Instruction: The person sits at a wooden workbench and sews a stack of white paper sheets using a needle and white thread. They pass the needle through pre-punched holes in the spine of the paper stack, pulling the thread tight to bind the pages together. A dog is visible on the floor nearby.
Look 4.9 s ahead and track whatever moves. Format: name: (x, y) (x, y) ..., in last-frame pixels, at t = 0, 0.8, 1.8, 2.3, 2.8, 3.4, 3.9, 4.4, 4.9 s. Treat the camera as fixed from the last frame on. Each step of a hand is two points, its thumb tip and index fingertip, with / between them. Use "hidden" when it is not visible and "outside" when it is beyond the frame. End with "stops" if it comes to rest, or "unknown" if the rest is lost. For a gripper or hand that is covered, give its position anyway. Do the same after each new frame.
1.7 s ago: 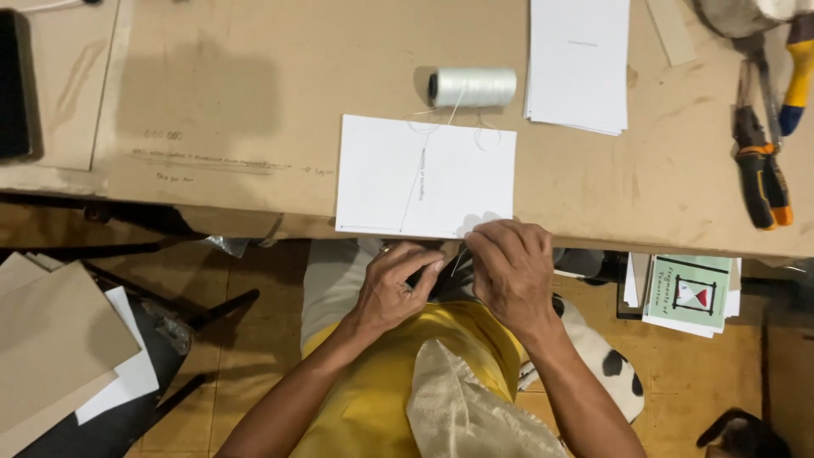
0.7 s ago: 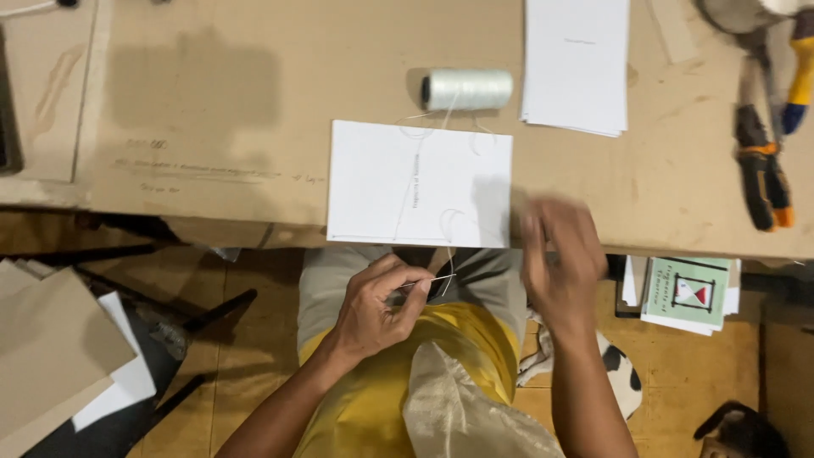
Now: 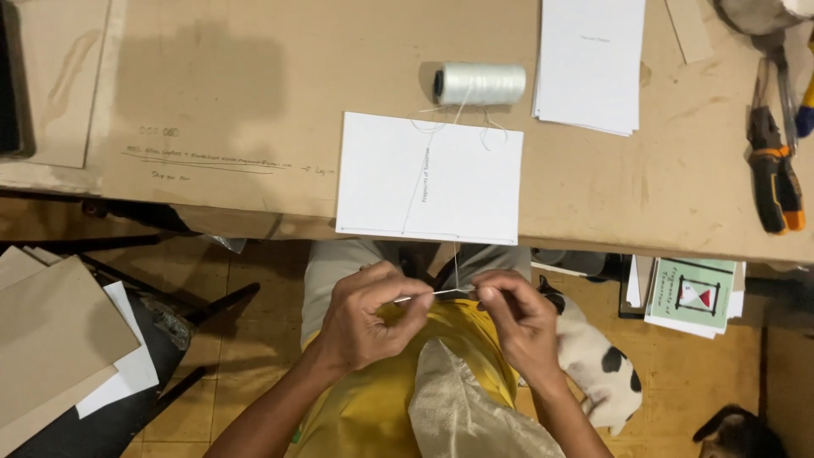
sewing needle: (430, 294) (495, 245) (554, 251) (499, 249) (495, 254) (520, 257) (539, 259) (552, 261) (565, 264)
spool of white thread: (480, 84) (480, 84) (480, 84) (480, 84) (488, 111) (530, 113) outside stops
strand of white thread: (457, 267) (469, 255) (479, 260) (464, 269) (467, 268) (464, 257) (476, 262) (487, 263) (487, 265)
left hand: (429, 298)/(430, 293) (428, 256)/(434, 226) (419, 257)/(429, 211) (447, 221)/(453, 209) (494, 70)/(495, 5) (554, 149)/(517, 93) (432, 232)/(432, 159) (389, 250)/(408, 209) (404, 230)/(392, 238)
right hand: (485, 292)/(476, 288) (497, 270)/(481, 249) (549, 271)/(538, 251) (495, 276)/(495, 251) (489, 278)/(479, 255) (485, 285)/(483, 263) (531, 282)/(522, 264) (547, 278)/(540, 261) (553, 287)/(548, 269)

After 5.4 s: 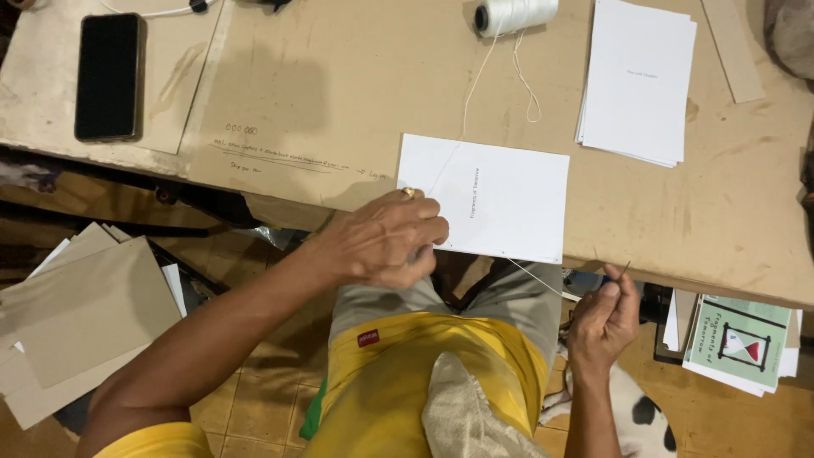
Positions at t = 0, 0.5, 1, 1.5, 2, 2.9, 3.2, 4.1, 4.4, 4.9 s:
stitched stack of white paper: (482, 198) (482, 196) (496, 167) (492, 164) (491, 172) (495, 182) (494, 183) (493, 184) (500, 145) (494, 150)
sewing needle: (625, 270) (650, 264) (482, 231) (473, 224) (474, 237) hidden hidden (474, 234) (487, 174) (520, 180)
strand of white thread: (534, 276) (541, 274) (462, 94) (460, 94) (461, 96) (472, 104) (471, 106) (470, 108) (497, 222) (532, 196)
left hand: (421, 243)/(425, 247) (442, 244)/(434, 242) (460, 221)/(466, 213) (460, 219)/(466, 209) (461, 230)/(466, 229) (458, 239)/(471, 231) (456, 239)/(464, 234) (462, 242)/(464, 235) (459, 167)/(470, 178) (447, 192)/(462, 196)
right hand: (610, 288)/(606, 269) (638, 281)/(628, 259) (491, 261)/(481, 232) (486, 246)/(471, 218) (481, 249)/(461, 250) (480, 259)/(461, 262) (480, 260)/(461, 262) (474, 267)/(459, 263) (526, 243)/(527, 223) (531, 182)/(527, 168)

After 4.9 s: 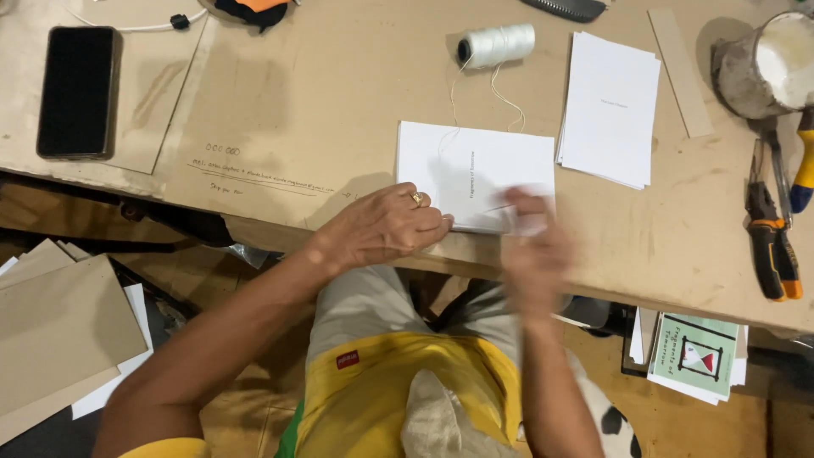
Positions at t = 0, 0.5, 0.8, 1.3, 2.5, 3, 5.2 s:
stitched stack of white paper: (476, 178) (472, 182) (469, 188) (469, 184) (464, 189) (470, 194) (470, 194)
sewing needle: (500, 207) (611, 215) (667, 218) stops
strand of white thread: (511, 223) (452, 247) (452, 247) (474, 235) (443, 256) hidden (445, 219)
left hand: (429, 216)/(444, 220) (431, 245)/(429, 243) (437, 224)/(434, 223) (428, 223)/(410, 235) (443, 211)/(423, 210) (365, 220)/(342, 200) (225, 130)/(219, 132)
right hand: (510, 209)/(507, 196) (624, 214)/(644, 193) (452, 266)/(462, 225) (514, 237)/(506, 236) (451, 292)/(436, 283) (506, 270)/(513, 256) (496, 336)/(501, 329)

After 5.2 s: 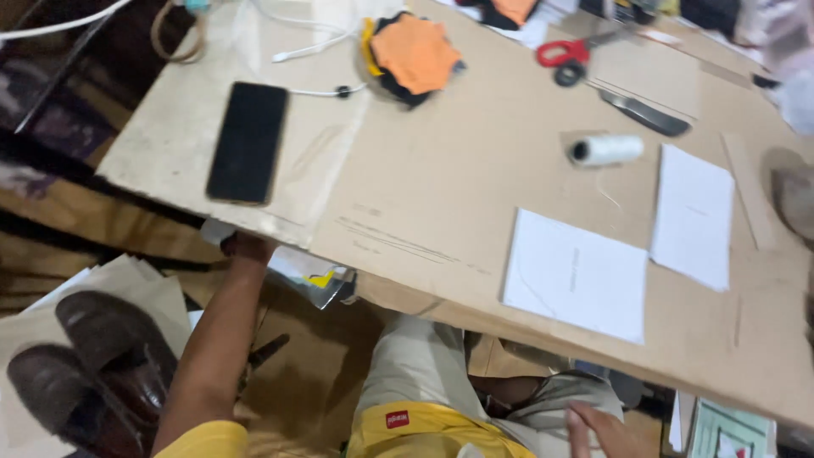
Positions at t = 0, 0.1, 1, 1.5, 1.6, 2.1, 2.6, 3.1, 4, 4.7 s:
stitched stack of white paper: (575, 275) (575, 275) (575, 275) (580, 277) (580, 279) (586, 278) (593, 281) (584, 277) (588, 280) (616, 286)
claw hammer with orange and black handle: hidden hidden (695, 449) (735, 430) (703, 409) (704, 412) (681, 397) (669, 405) (610, 373) outside
left hand: (319, 175)/(311, 175) (311, 204)/(304, 205) (617, 441)/(620, 404) (622, 317)/(616, 271) (622, 317)/(617, 269) (626, 316)/(619, 269) (576, 274)/(570, 246) (561, 255)/(555, 245) (544, 242)/(559, 243) (548, 286)/(520, 222)
right hand: (572, 414)/(570, 406) (553, 413)/(551, 402) (647, 446)/(640, 434) (717, 424)/(699, 403) (698, 410)/(680, 404) (697, 405)/(681, 372) (662, 397)/(651, 380) (644, 392)/(633, 386) (584, 366)/(595, 371) (795, 347)/(812, 341)

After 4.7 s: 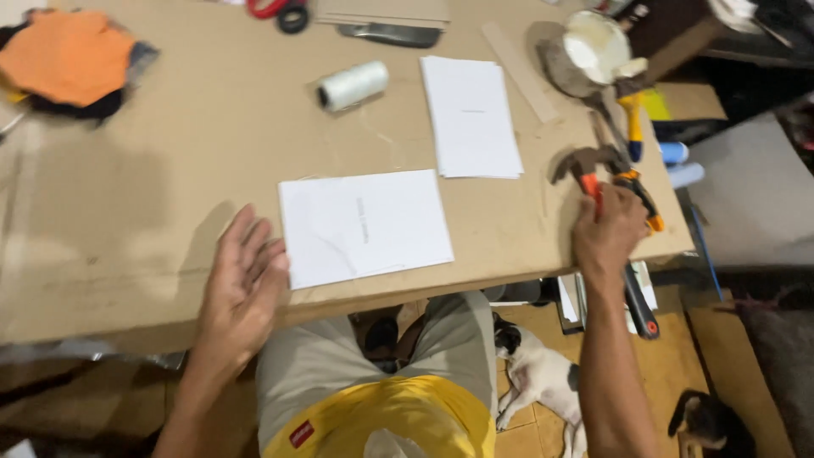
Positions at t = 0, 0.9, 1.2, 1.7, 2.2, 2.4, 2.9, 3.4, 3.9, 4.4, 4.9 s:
stitched stack of white paper: (366, 228) (363, 256) (367, 269) (387, 197) (388, 211) (391, 215) (387, 217) (388, 209) (391, 220) (374, 258) (356, 235)
left hand: (282, 263)/(238, 207) (300, 299)/(246, 229) (287, 329)/(299, 292) (298, 201)/(300, 182) (321, 227)/(318, 213) (314, 235)/(308, 213) (311, 232)/(309, 198) (312, 230)/(308, 220) (288, 247)/(293, 245) (287, 276)/(291, 255) (281, 263)/(271, 242)
right hand: (585, 203)/(593, 192) (420, 310)/(445, 269) (448, 295)/(437, 267) (465, 190)/(463, 171) (448, 228)/(445, 220) (442, 233)/(440, 225) (435, 233)/(436, 208) (435, 230)/(431, 226) (457, 236)/(453, 240) (451, 232)/(448, 218) (454, 218)/(459, 198)

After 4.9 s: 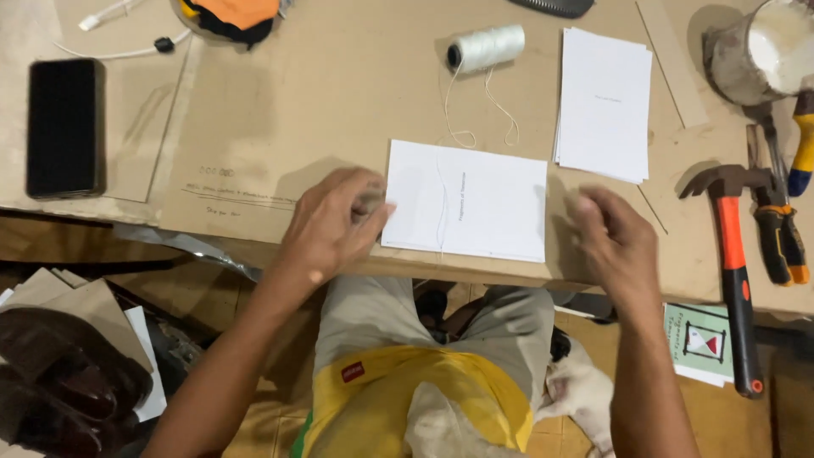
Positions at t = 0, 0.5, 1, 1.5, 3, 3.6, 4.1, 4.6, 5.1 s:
strand of white thread: (443, 229) (443, 229) (443, 229) (443, 229) (445, 273) (449, 260) (457, 269) stops
left hand: (388, 211)/(381, 188) (387, 254)/(391, 235) (386, 248)/(389, 234) (395, 209)/(377, 170) (444, 186)/(437, 213) (451, 219)/(416, 223) (446, 213)/(413, 221) (461, 247)/(406, 225) (455, 255)/(436, 250)
right hand: (568, 207)/(578, 186) (532, 276)/(536, 262) (534, 269)/(535, 258) (540, 229)/(549, 221) (468, 338)/(459, 348) (467, 268)/(459, 288) (482, 294)/(469, 307) (472, 302)/(455, 311) (456, 327)/(449, 331)

